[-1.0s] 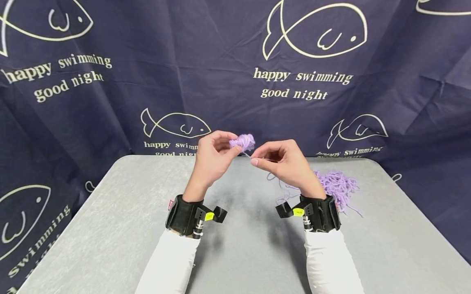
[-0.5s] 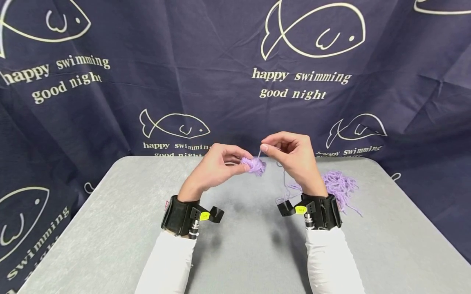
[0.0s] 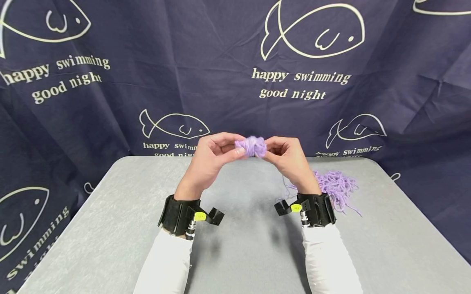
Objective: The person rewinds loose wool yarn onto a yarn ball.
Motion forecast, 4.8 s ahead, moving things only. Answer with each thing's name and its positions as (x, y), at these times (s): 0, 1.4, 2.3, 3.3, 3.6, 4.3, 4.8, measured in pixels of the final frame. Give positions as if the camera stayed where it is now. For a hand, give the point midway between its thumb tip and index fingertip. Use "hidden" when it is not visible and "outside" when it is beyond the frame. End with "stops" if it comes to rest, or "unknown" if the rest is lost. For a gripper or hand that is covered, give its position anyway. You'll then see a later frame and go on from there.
purple yarn ball: (252, 147) (256, 157) (242, 154) (245, 136) (241, 146) (255, 163) (245, 138)
left hand: (243, 147) (246, 156) (235, 153) (236, 139) (234, 145) (247, 161) (237, 138)
right hand: (255, 152) (255, 150) (252, 150) (246, 159) (246, 160) (257, 148) (250, 155)

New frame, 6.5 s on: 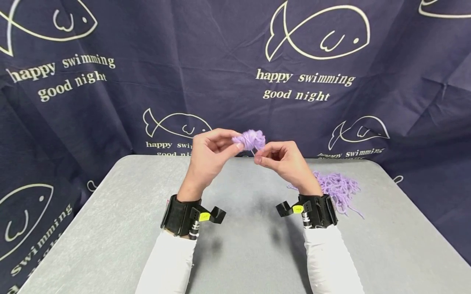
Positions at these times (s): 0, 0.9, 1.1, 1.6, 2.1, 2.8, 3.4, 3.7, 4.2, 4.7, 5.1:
purple yarn ball: (251, 140) (257, 180) (264, 180) (246, 144) (252, 170) (255, 154) (235, 143) (241, 169) (258, 195) (254, 157) (236, 128)
left hand: (240, 142) (250, 176) (255, 175) (235, 144) (245, 166) (244, 151) (224, 142) (234, 165) (250, 187) (241, 157) (223, 133)
right hand: (253, 160) (257, 160) (257, 160) (253, 160) (256, 158) (256, 159) (256, 161) (262, 154) (260, 151) (256, 154) (254, 155)

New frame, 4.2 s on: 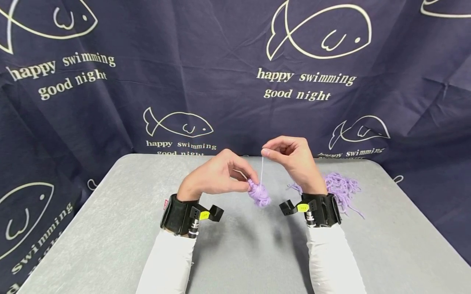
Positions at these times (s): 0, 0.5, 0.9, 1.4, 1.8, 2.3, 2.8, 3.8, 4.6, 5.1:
purple yarn ball: (258, 194) (255, 157) (237, 128) (233, 130) (236, 139) (252, 172) (261, 187) (256, 160) (241, 150) (254, 181)
left hand: (251, 186) (242, 156) (224, 132) (220, 132) (225, 139) (242, 168) (252, 182) (242, 159) (228, 149) (244, 177)
right hand: (261, 151) (257, 154) (255, 155) (260, 152) (262, 152) (262, 151) (260, 151) (253, 159) (258, 162) (262, 155)

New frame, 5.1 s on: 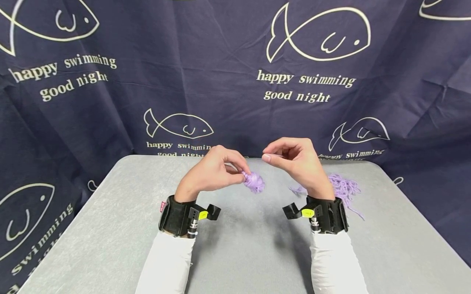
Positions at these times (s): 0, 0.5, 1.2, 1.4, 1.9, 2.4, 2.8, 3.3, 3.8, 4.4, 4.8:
purple yarn ball: (254, 182) (264, 184) (240, 136) (240, 143) (252, 175) (264, 192) (262, 165) (242, 141) (250, 172) (267, 186) (259, 153)
left hand: (245, 178) (252, 180) (228, 138) (228, 142) (241, 171) (253, 185) (247, 163) (229, 143) (238, 168) (255, 181) (244, 155)
right hand: (262, 156) (255, 155) (251, 161) (256, 158) (261, 152) (256, 154) (253, 159) (251, 163) (256, 159) stops

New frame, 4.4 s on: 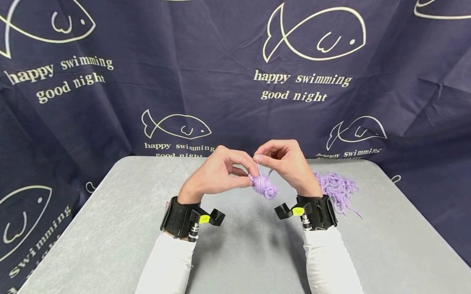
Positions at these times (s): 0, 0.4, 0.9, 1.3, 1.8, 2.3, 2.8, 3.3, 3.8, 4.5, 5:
purple yarn ball: (263, 186) (256, 153) (230, 134) (244, 173) (263, 202) (241, 149) (225, 126) (234, 154) (258, 199) (253, 181) (231, 128)
left hand: (251, 181) (240, 155) (219, 137) (232, 169) (251, 192) (226, 150) (212, 131) (223, 153) (246, 191) (238, 174) (216, 135)
right hand: (252, 158) (254, 158) (256, 158) (268, 152) (263, 145) (258, 152) (267, 152) (272, 152) (267, 150) (258, 156) (262, 160)

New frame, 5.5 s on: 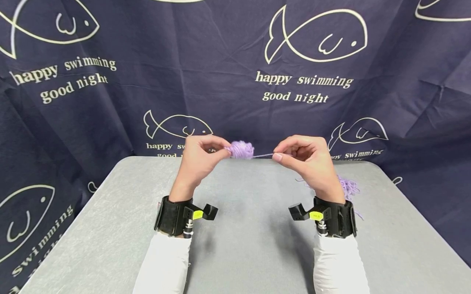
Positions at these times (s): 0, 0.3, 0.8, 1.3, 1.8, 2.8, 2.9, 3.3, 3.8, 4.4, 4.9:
purple yarn ball: (241, 150) (253, 182) (270, 190) (254, 139) (244, 142) (262, 156) (253, 144) (239, 134) (252, 159) (263, 171) (240, 130)
left hand: (228, 151) (241, 177) (256, 184) (238, 145) (231, 144) (245, 155) (238, 145) (225, 136) (239, 156) (247, 166) (226, 134)
right hand: (274, 156) (273, 153) (257, 156) (252, 162) (256, 160) (259, 154) (256, 157) (246, 166) (258, 156) (262, 152) (248, 160)

